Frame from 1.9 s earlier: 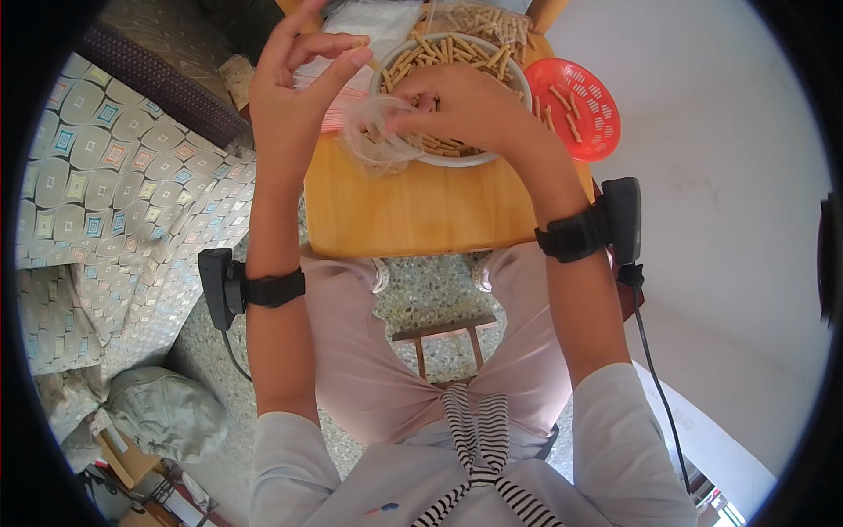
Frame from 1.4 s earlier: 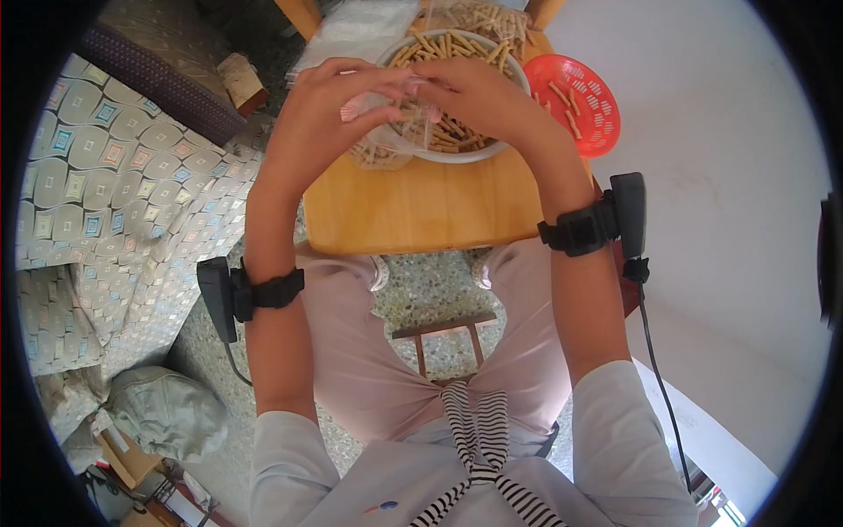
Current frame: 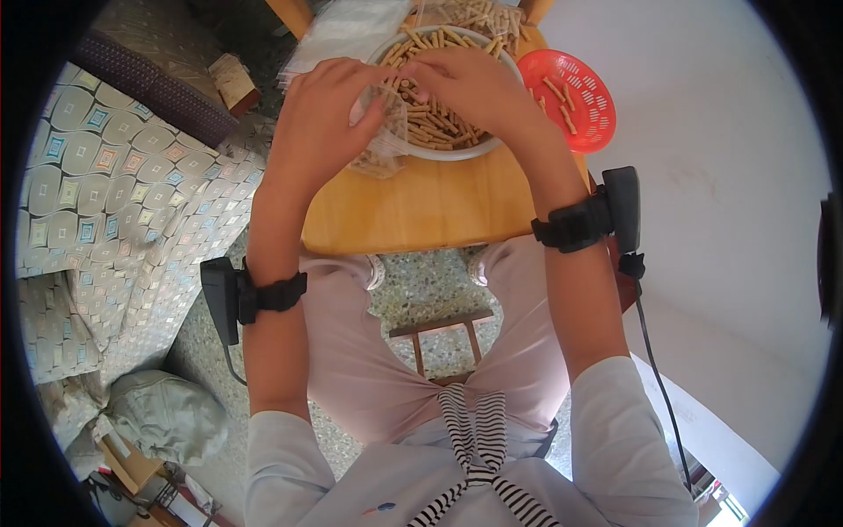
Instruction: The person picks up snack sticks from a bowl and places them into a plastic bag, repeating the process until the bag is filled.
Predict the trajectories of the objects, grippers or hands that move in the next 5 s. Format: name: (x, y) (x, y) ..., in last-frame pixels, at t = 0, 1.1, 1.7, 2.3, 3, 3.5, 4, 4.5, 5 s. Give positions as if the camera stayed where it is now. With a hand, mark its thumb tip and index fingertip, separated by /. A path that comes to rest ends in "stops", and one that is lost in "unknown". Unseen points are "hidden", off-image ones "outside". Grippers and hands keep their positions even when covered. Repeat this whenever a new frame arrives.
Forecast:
clear zip bag partly filled with snack sticks: (379, 140) (392, 152) (392, 152) (392, 152) (392, 152) (392, 152) (392, 152) (381, 135) (383, 137)
tan snack stick: hidden hidden (421, 56) (417, 46) (411, 32) (403, 38) (392, 25) (388, 100) (381, 108)
left hand: (378, 106)/(387, 72) (417, 94)/(417, 72) (413, 71)/(410, 58) (403, 50)/(400, 33) (411, 40)/(410, 22) (389, 29)/(378, 21) (370, 19)/(370, 19) (377, 76)/(384, 74) (380, 90)/(389, 86)
right hand: (408, 84)/(405, 84) (442, 106)/(438, 89) (429, 62)/(412, 32) (403, 55)/(400, 37) (418, 44)/(418, 37) (403, 56)/(403, 38) (410, 35)/(415, 25) (398, 93)/(398, 86) (395, 94)/(393, 87)

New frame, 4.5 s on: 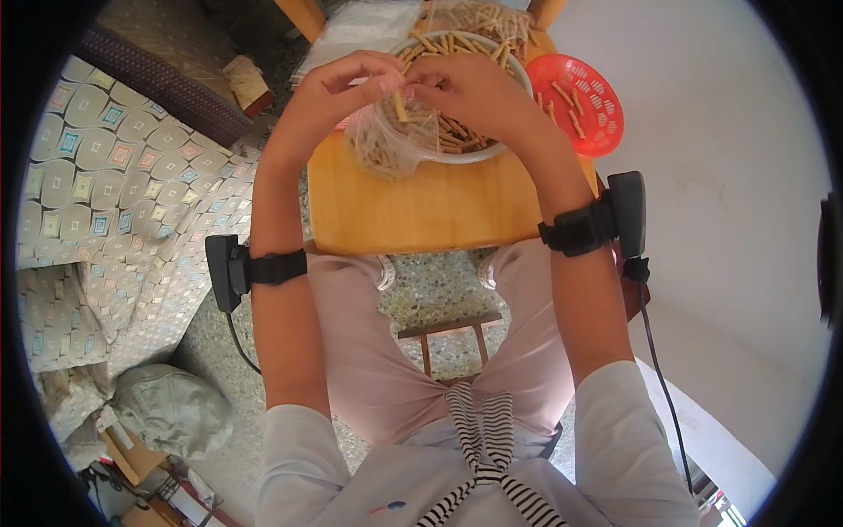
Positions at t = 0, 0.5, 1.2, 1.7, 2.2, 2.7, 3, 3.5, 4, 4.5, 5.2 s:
tan snack stick: hidden hidden hidden hidden hidden hidden (431, 66) (405, 71) (415, 60) (414, 55) (393, 131)
left hand: (388, 81)/(394, 79) (391, 95)/(400, 90) (363, 70)/(384, 53) (365, 78)/(385, 65) (398, 81)/(397, 79) (418, 72)/(412, 69) (433, 77)/(431, 66) (421, 74)/(415, 59) (420, 68)/(414, 54) (415, 62)/(407, 49) (391, 138)/(391, 125)
right hand: (409, 97)/(409, 91) (405, 99)/(404, 92) (397, 85)/(392, 74) (439, 139)/(438, 127) (455, 133)/(440, 132) (444, 117)/(438, 109) (432, 63)/(428, 53) (415, 73)/(410, 56) (423, 68)/(427, 58) (415, 70)/(424, 62) (419, 111)/(421, 102)

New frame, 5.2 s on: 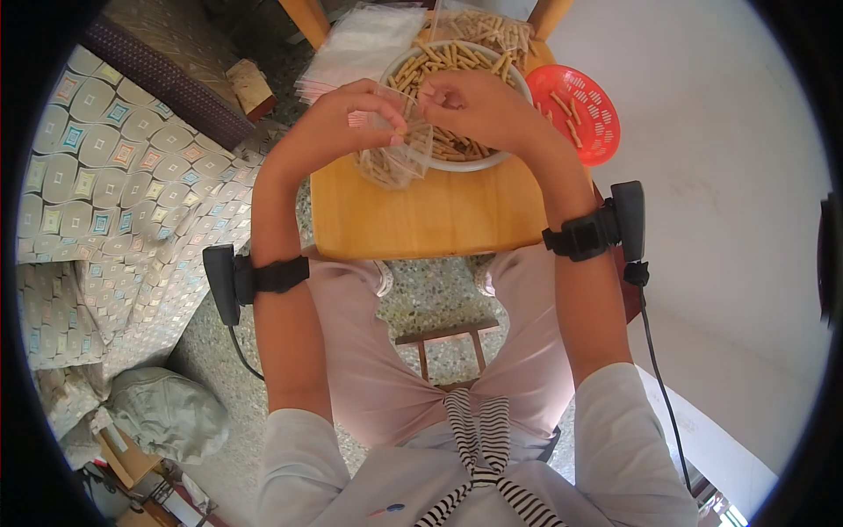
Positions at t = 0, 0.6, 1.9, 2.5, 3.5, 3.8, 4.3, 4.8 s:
clear zip bag partly filled with snack sticks: (395, 152) (381, 146) (409, 169) stops
tan snack stick: hidden hidden (446, 86) hidden (434, 104) (436, 95) (449, 74) (440, 68)
left hand: (394, 145)/(395, 133) (366, 124)/(369, 118) (442, 106)/(435, 66) (454, 101)/(460, 75) (435, 105)/(433, 93) (438, 105)/(433, 92) (436, 89)/(432, 72) (435, 83)/(431, 72)
right hand: (423, 119)/(424, 111) (447, 120)/(450, 110) (458, 94)/(458, 80) (466, 108)/(461, 91) (453, 111)/(445, 88) (451, 109)/(445, 86) (454, 84)/(455, 74) (443, 74)/(444, 61)

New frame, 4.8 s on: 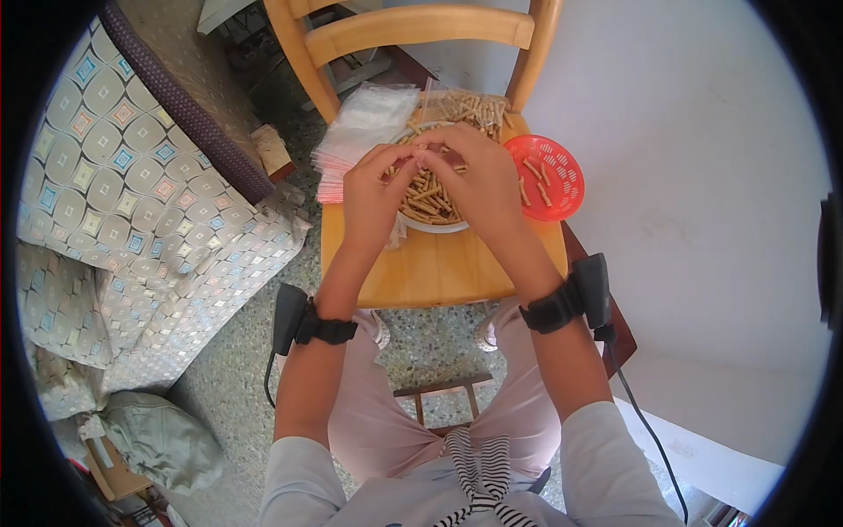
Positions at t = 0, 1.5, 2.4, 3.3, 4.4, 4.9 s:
clear zip bag partly filled with snack sticks: (396, 232) (386, 210) (394, 209) (394, 209) (394, 209) (401, 211)
tan snack stick: hidden hidden hidden (403, 157) (393, 143) (410, 189)
left hand: (418, 160)/(416, 151) (388, 182)/(390, 174) (370, 158)/(362, 155) (406, 170)/(407, 150) (401, 155)/(387, 148) (403, 194)/(405, 180)
right hand: (420, 155)/(422, 144) (411, 179)/(407, 172) (429, 197)/(419, 185) (406, 168)/(407, 156) (398, 164)/(384, 151) (420, 184)/(424, 181)

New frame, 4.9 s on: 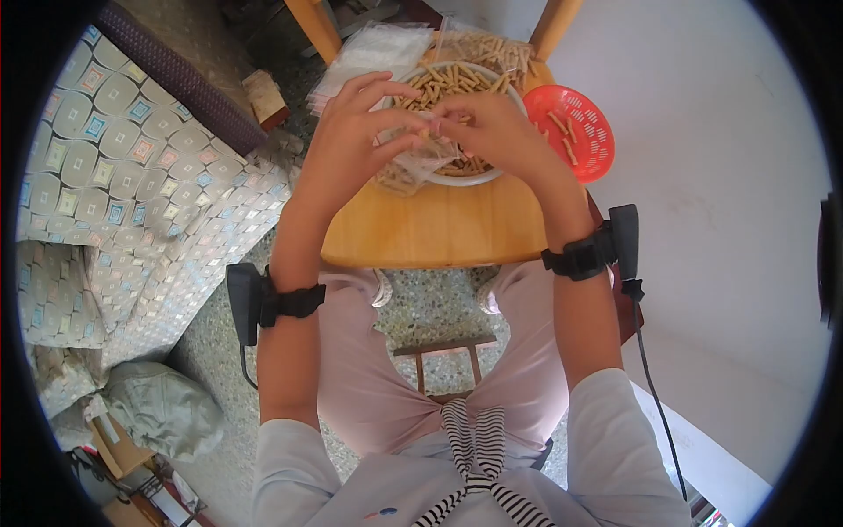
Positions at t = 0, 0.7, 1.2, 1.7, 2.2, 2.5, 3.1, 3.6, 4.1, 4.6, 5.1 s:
tan snack stick: hidden hidden hidden (430, 101) (436, 92) (441, 112) (413, 113) hidden hidden hidden hidden
tan snack stick: hidden hidden hidden hidden hidden hidden hidden hidden hidden (434, 69) (420, 93)
left hand: (414, 140)/(417, 124) (395, 101)/(392, 96) (401, 87)/(397, 80) (431, 111)/(423, 95) (440, 111)/(433, 106) (441, 124)/(431, 116) (413, 122)/(402, 109) (406, 138)/(409, 122) (375, 102)/(362, 103) (406, 96)/(403, 76) (414, 100)/(412, 64)
right hand: (434, 129)/(438, 127) (477, 164)/(489, 151) (471, 139)/(473, 136) (431, 109)/(430, 92) (437, 89)/(439, 81) (437, 92)/(434, 108) (425, 137)/(430, 135) (433, 112)/(422, 113) (434, 157)/(437, 142) (437, 91)/(441, 81) (426, 109)/(424, 94)

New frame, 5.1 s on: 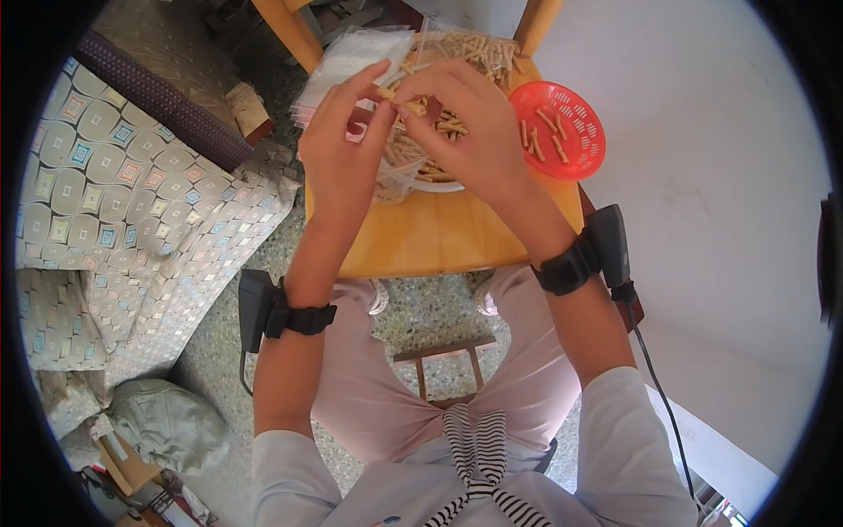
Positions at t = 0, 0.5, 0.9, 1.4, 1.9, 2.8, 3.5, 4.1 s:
tan snack stick: (399, 100) (415, 93) (422, 107) (416, 101) (398, 126) hidden hidden hidden
left hand: (394, 107)/(389, 70) (408, 114)/(401, 97) (434, 136)/(411, 124) (411, 112)/(412, 96) (394, 117)/(389, 104) (379, 101)/(374, 105) (360, 130)/(396, 111) (387, 96)/(367, 78)
right hand: (406, 116)/(403, 101) (405, 112)/(405, 94) (419, 89)/(406, 81) (408, 113)/(399, 107) (414, 141)/(416, 128) (423, 158)/(416, 140) (428, 146)/(427, 137) (402, 104)/(402, 83)

